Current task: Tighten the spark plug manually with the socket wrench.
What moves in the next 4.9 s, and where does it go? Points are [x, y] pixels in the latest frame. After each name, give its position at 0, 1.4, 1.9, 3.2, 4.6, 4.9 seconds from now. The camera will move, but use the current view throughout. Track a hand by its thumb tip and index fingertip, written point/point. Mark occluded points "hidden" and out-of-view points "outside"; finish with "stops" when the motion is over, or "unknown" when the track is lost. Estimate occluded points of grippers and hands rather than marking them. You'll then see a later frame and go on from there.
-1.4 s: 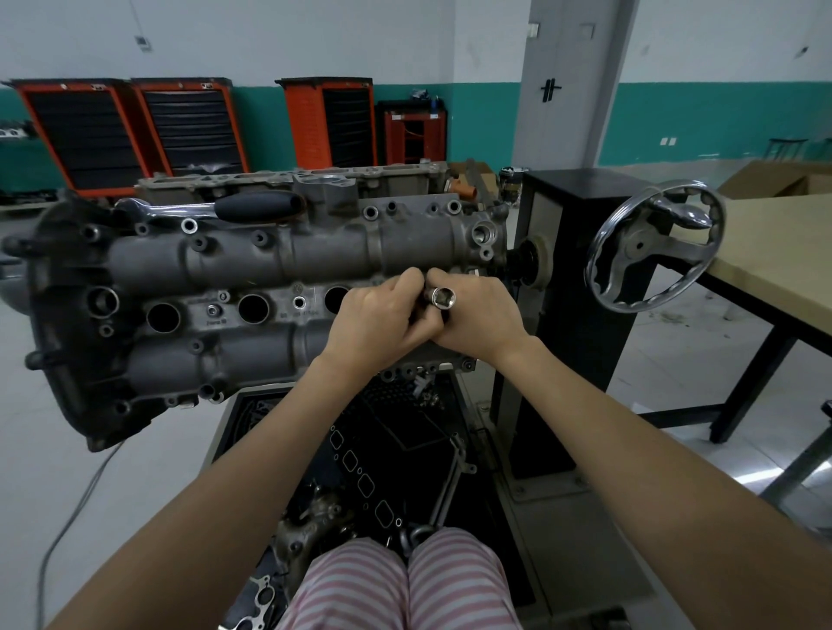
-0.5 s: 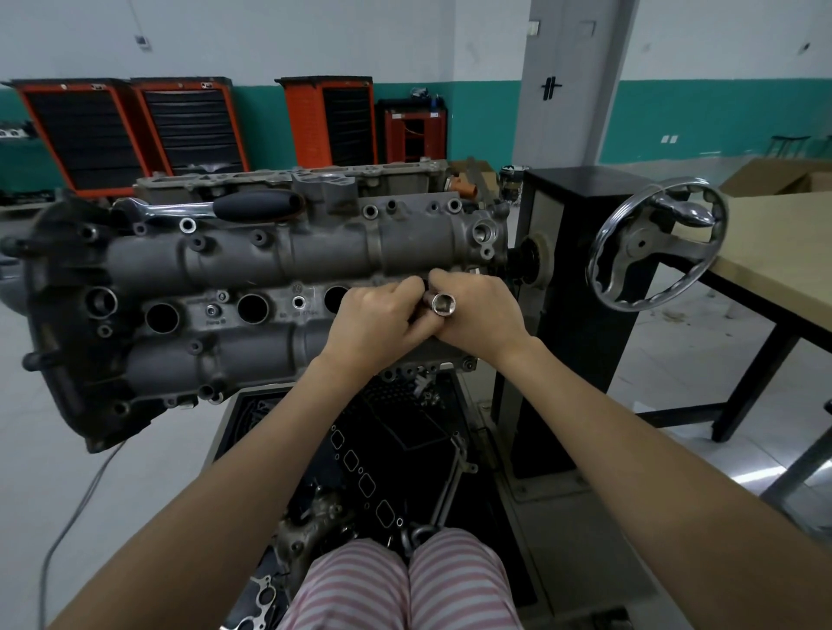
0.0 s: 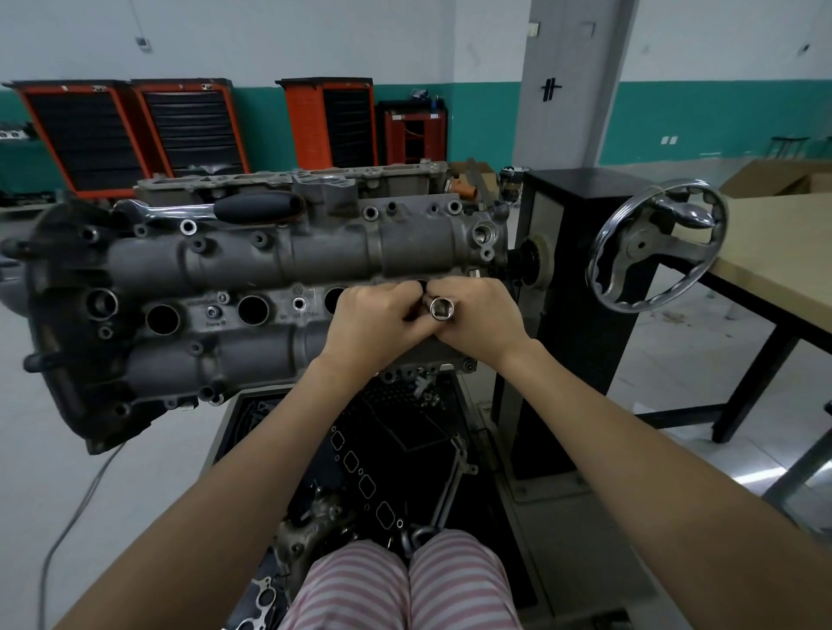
left hand: [440, 295]/[401, 315] [438, 295]/[404, 305] [440, 301]/[417, 297] [436, 295]/[406, 309] [437, 294]/[405, 308] [435, 300]/[410, 301]
right hand: [431, 304]/[443, 314] [426, 302]/[437, 310] [423, 304]/[436, 299] [425, 303]/[436, 302] [426, 301]/[435, 309] [422, 303]/[433, 295]

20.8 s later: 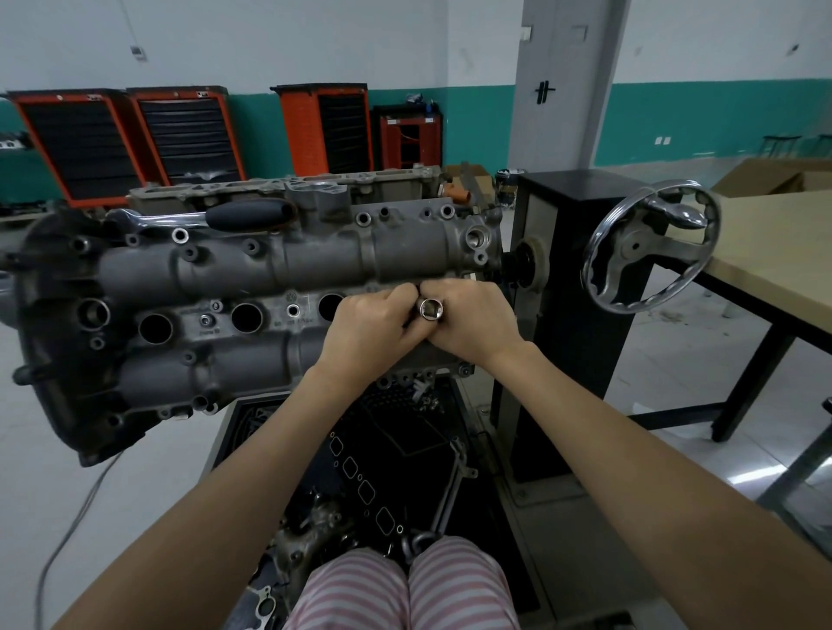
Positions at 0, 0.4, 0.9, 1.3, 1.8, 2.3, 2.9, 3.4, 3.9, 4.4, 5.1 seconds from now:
left hand: [430, 297]/[398, 316] [429, 298]/[400, 311] [427, 303]/[405, 307] [430, 302]/[403, 315] [429, 295]/[401, 315] [433, 298]/[402, 309] [432, 299]/[404, 307] [431, 299]/[405, 303] [433, 302]/[410, 297] [433, 298]/[408, 298] [431, 297]/[405, 304]

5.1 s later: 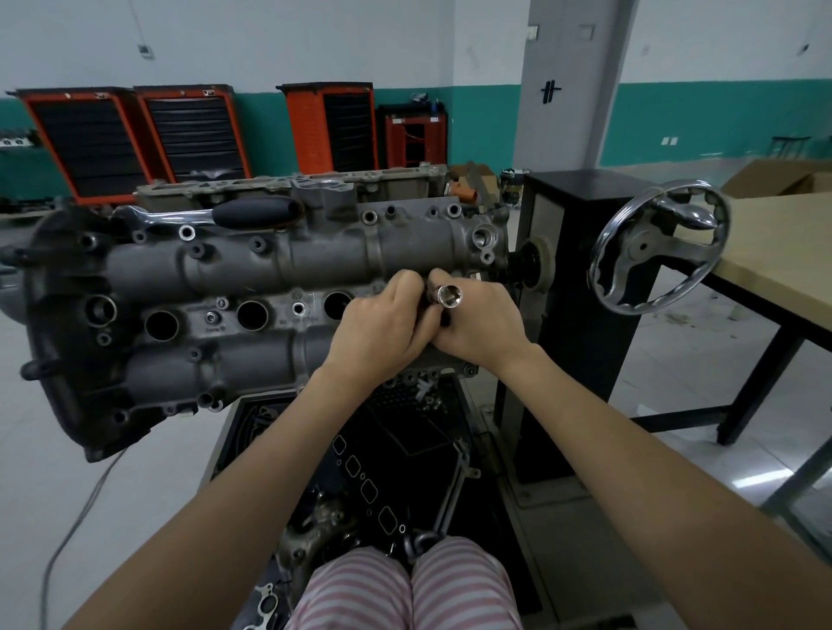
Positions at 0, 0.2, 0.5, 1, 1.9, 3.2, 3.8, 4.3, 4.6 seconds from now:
chrome socket wrench extension: [447, 295] [448, 303] [447, 308] [446, 310] [441, 303] stops
left hand: [437, 296]/[411, 303] [435, 300]/[409, 304] [437, 298]/[408, 311] [439, 300]/[406, 315] [437, 299]/[409, 311] [439, 296]/[402, 323] [437, 298]/[404, 317] stops

